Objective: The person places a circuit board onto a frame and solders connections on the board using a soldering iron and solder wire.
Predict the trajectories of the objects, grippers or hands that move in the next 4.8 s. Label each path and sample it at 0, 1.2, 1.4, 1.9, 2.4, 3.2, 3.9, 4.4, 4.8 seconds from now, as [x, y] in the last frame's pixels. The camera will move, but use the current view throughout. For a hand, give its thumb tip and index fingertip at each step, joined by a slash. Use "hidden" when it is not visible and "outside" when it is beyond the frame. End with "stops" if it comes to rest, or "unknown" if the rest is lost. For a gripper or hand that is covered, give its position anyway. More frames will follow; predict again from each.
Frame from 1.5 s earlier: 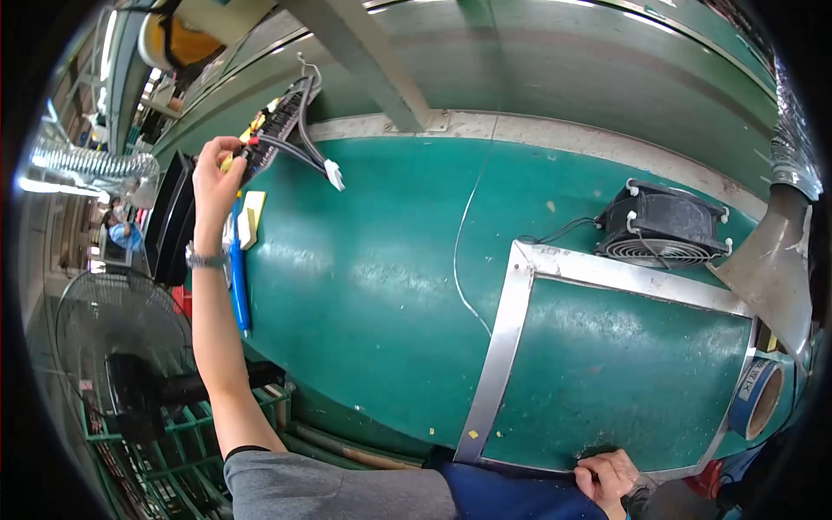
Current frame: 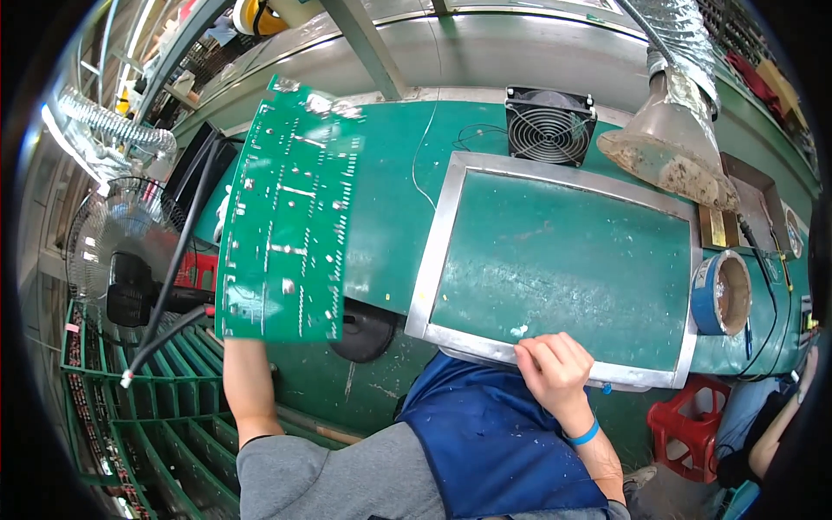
green circuit board with cables: [291, 214] [551, 315] [560, 309] [563, 291] stops
black soldering iron: [751, 242] [751, 242] [751, 242] [751, 242] [766, 248] [686, 242] [583, 223] [575, 225] [571, 224]
thin silver solder wire: [416, 159] [416, 159] [416, 159] [408, 204] [406, 197] [585, 215] [492, 212] [498, 213] [501, 216]
left hand: [255, 212]/[281, 205] [406, 336]/[423, 327] [408, 223]/[422, 205] [395, 198]/[394, 198] [388, 190]/[389, 194] [557, 222]/[574, 213] [469, 218]/[471, 208] [476, 230]/[483, 211] [477, 230]/[486, 213]
right hand: [521, 346]/[529, 348] [584, 379]/[587, 355] [595, 370]/[596, 346] [774, 318]/[759, 304] [785, 273]/[781, 263] [732, 304]/[721, 288] [628, 253]/[623, 240] [616, 263]/[615, 246] [611, 274]/[609, 252]

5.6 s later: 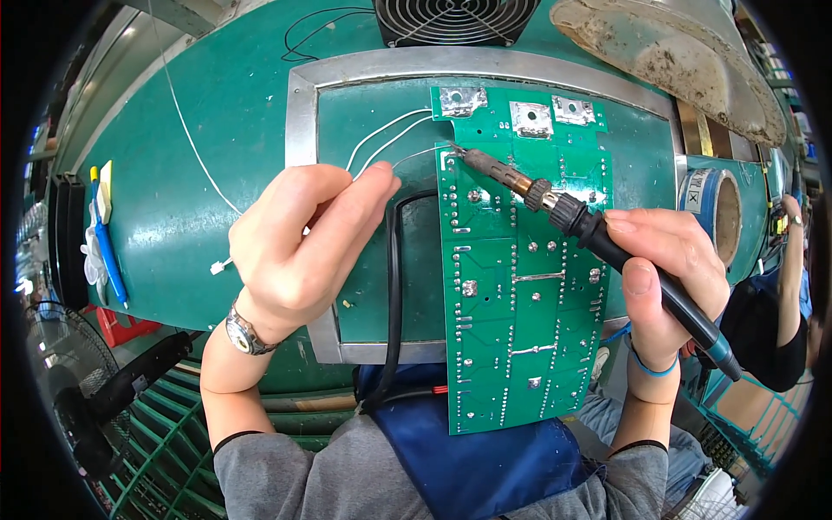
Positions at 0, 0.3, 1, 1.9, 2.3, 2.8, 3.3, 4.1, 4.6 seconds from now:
black soldering iron: [598, 237] [596, 239] [596, 262] [587, 302] [610, 329] [593, 348] [592, 356] [580, 387] [576, 406]
thin silver solder wire: [410, 157] [411, 159] [410, 193] [434, 218] [426, 241] [441, 249] [446, 276] [447, 302] [442, 324]
left hand: [371, 191]/[379, 168] [374, 194]/[380, 169] [371, 213]/[381, 198] [393, 241]/[408, 225] [380, 261]/[398, 245] [395, 283]/[416, 259] [398, 299]/[425, 285] [405, 322]/[427, 313] [390, 347]/[422, 334]
right hand: [613, 260]/[617, 224] [612, 262]/[615, 226] [628, 284]/[628, 250] [617, 324]/[615, 297] [646, 348]/[639, 314] [615, 358]/[616, 329] [617, 354]/[616, 327] [604, 383]/[605, 360] [614, 405]/[609, 374]

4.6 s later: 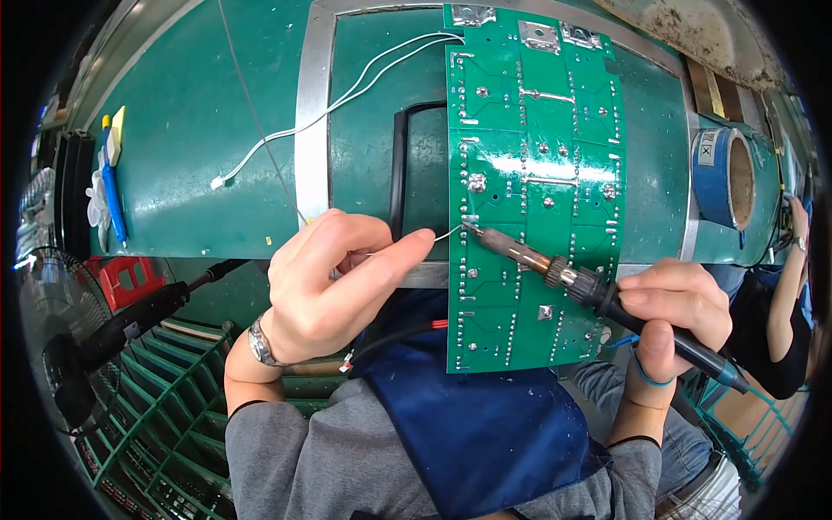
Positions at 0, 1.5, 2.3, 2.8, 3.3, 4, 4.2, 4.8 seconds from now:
black soldering iron: [605, 298] [589, 349] [577, 378] [582, 391] [576, 392] [589, 400] [570, 404] [585, 336]
thin silver solder wire: [445, 235] [446, 292] [451, 310] [445, 334] [449, 329] [439, 344] [445, 349] [420, 262]
left hand: [387, 264]/[421, 238] [412, 302]/[426, 295] [413, 321]/[435, 314] [415, 344]/[427, 338] [417, 342]/[433, 337] [409, 352]/[424, 347] [407, 359]/[427, 353] [390, 276]/[399, 262]
right hand: [641, 329]/[632, 296] [625, 379]/[618, 344] [600, 407]/[596, 382] [615, 424]/[606, 391] [600, 416]/[596, 387] [622, 441]/[617, 397] [598, 433]/[592, 400] [623, 406]/[619, 358]

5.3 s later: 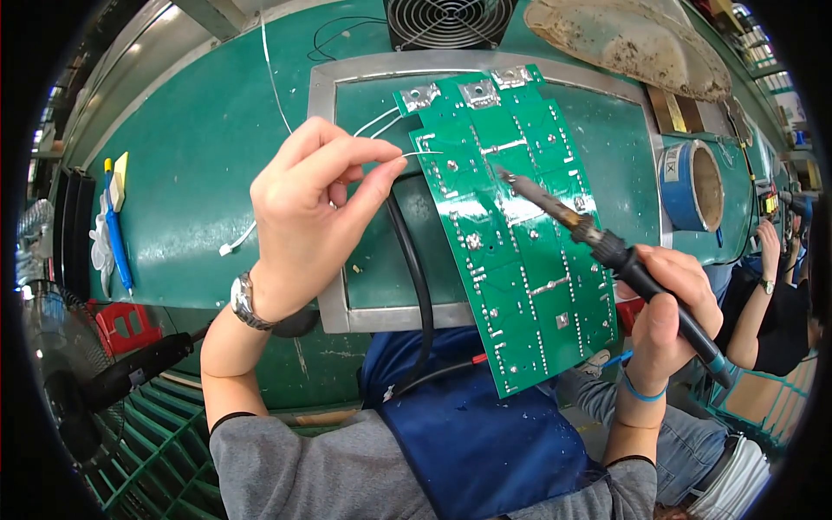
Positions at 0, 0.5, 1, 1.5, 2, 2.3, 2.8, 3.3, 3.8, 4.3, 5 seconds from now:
black soldering iron: [618, 256] [559, 213] [574, 242] [575, 259] [556, 275] [579, 278] [580, 294] [567, 298] [573, 315] [575, 337] [586, 357]
thin silver solder wire: [416, 153] [409, 151] [417, 177] [421, 183] [442, 202] [405, 165] [429, 214] [448, 226] [450, 250] [444, 266] [456, 287]
left hand: [389, 170]/[390, 157] [382, 173]/[390, 153] [385, 193]/[392, 177] [399, 204]/[402, 182] [412, 221]/[417, 201] [383, 184]/[384, 168] [400, 226]/[413, 210] [424, 246]/[425, 230] [425, 267]/[433, 250] [431, 276]/[430, 256] [427, 302]/[441, 291]
right hand: [660, 307]/[659, 253] [574, 236]/[569, 197] [597, 268]/[593, 229] [596, 295]/[597, 257] [569, 314]/[574, 278] [606, 315]/[606, 283] [611, 330]/[611, 294] [588, 330]/[591, 297] [594, 349]/[598, 317] [589, 379]/[597, 343] [606, 394]/[608, 365]

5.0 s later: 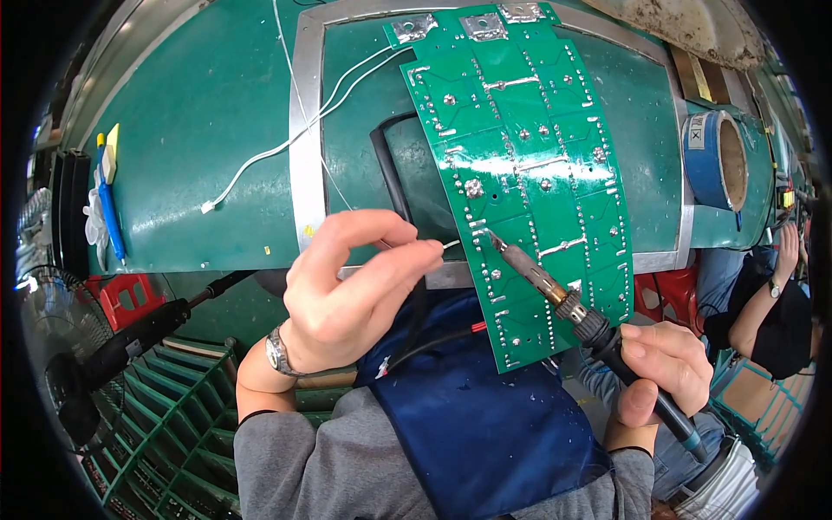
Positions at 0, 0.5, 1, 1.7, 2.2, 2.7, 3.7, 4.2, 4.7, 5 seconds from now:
black soldering iron: [599, 335] [591, 348] [601, 354] [577, 362] [582, 377] [590, 393] [571, 409] [581, 420] [606, 408] [739, 257]
thin silver solder wire: [451, 243] [465, 247] [441, 294] [475, 276] [481, 296] [478, 322] [490, 335] [492, 359] [468, 330] [498, 223]
left hand: [418, 260]/[433, 247] [425, 271]/[446, 250] [416, 317]/[429, 302] [445, 288]/[457, 280] [451, 311]/[464, 303] [444, 327]/[459, 323] [432, 358]/[473, 340] [454, 363]/[477, 364] [434, 336]/[453, 326] [455, 220]/[478, 207]
right hand: [618, 382]/[624, 347] [601, 385]/[612, 356] [624, 401]/[627, 370] [593, 404]/[601, 378] [597, 411]/[603, 389] [605, 430]/[612, 407] [582, 447]/[589, 426] [597, 450]/[599, 433] [625, 448]/[628, 421] [738, 289]/[747, 268]

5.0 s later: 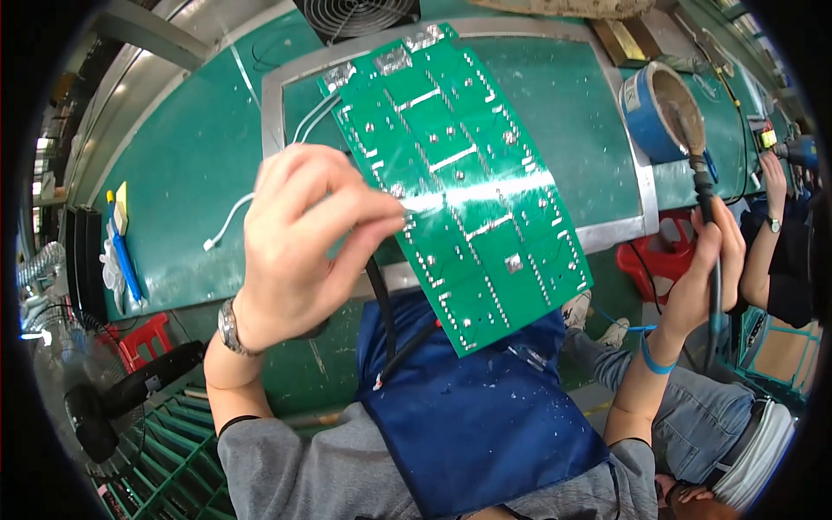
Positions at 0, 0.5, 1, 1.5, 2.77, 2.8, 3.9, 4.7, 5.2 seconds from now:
black soldering iron: [706, 198] [646, 116] [559, 89] [570, 111] [579, 167] [580, 168] [615, 209] [618, 229] [625, 240]
thin silver solder wire: [413, 212] [450, 58] [453, 62] [464, 80] [304, 103] [305, 103] [306, 104] [317, 114] [323, 131]
left hand: [381, 217]/[389, 201] [424, 63]/[432, 53] [421, 82]/[429, 66] [427, 96]/[440, 76] [447, 143]/[480, 118] [448, 143]/[482, 118] [452, 157]/[487, 131] [450, 176]/[494, 151] [460, 226]/[505, 201]
right hand: [714, 230]/[719, 206] [673, 146]/[676, 120] [575, 100]/[569, 67] [593, 125]/[584, 90] [602, 196]/[603, 154] [602, 199]/[604, 155] [633, 248]/[638, 205] [642, 266]/[644, 229] [640, 288]/[648, 247]

